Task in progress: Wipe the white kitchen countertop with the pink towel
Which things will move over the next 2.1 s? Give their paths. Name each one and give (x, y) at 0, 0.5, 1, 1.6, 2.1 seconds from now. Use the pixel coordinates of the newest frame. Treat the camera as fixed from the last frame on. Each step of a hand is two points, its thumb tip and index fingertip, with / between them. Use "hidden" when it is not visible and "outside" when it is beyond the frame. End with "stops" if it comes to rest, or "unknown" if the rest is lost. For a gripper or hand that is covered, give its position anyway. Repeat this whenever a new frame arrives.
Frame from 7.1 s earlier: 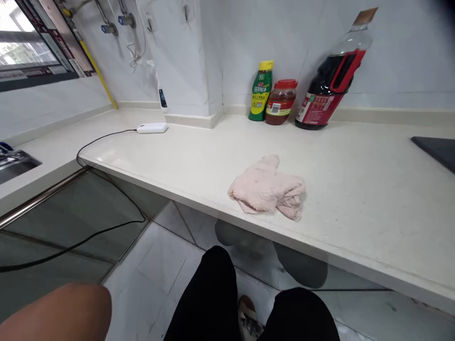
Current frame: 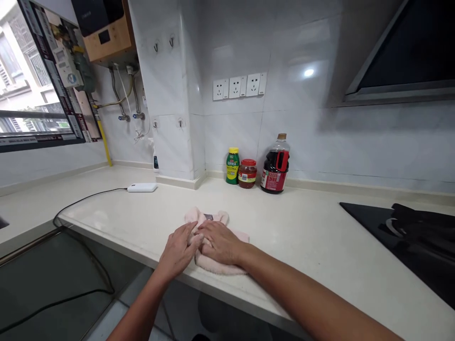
pink towel: (217, 244) (333, 232) (322, 272) (250, 243) hidden
left hand: (200, 235)/(198, 223) (204, 237)/(200, 229) (208, 241)/(202, 230) (203, 236)/(202, 231) (206, 241)/(203, 234)
right hand: (200, 247)/(197, 237) (310, 221)/(314, 221) (301, 258)/(301, 245) (242, 240)/(239, 234) unknown

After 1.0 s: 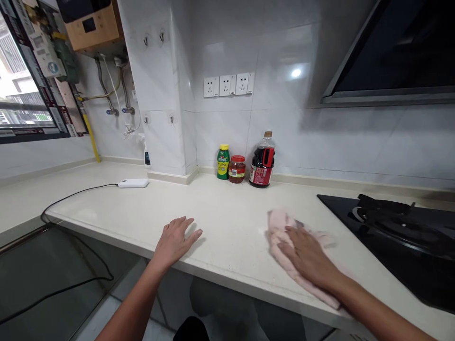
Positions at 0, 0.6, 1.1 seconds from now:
pink towel: (297, 254) (237, 232) hidden
right hand: (280, 243)/(281, 232) (229, 230)/(228, 225) unknown

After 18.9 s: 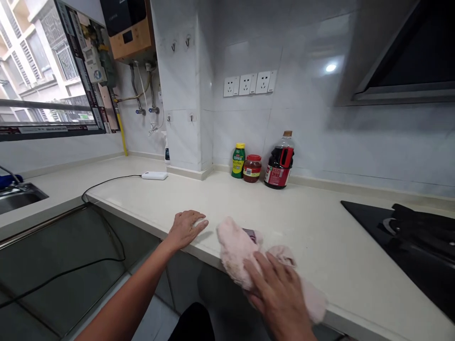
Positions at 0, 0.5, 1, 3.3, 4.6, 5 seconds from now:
pink towel: (262, 267) hidden hidden (283, 233) (309, 230) (259, 212)

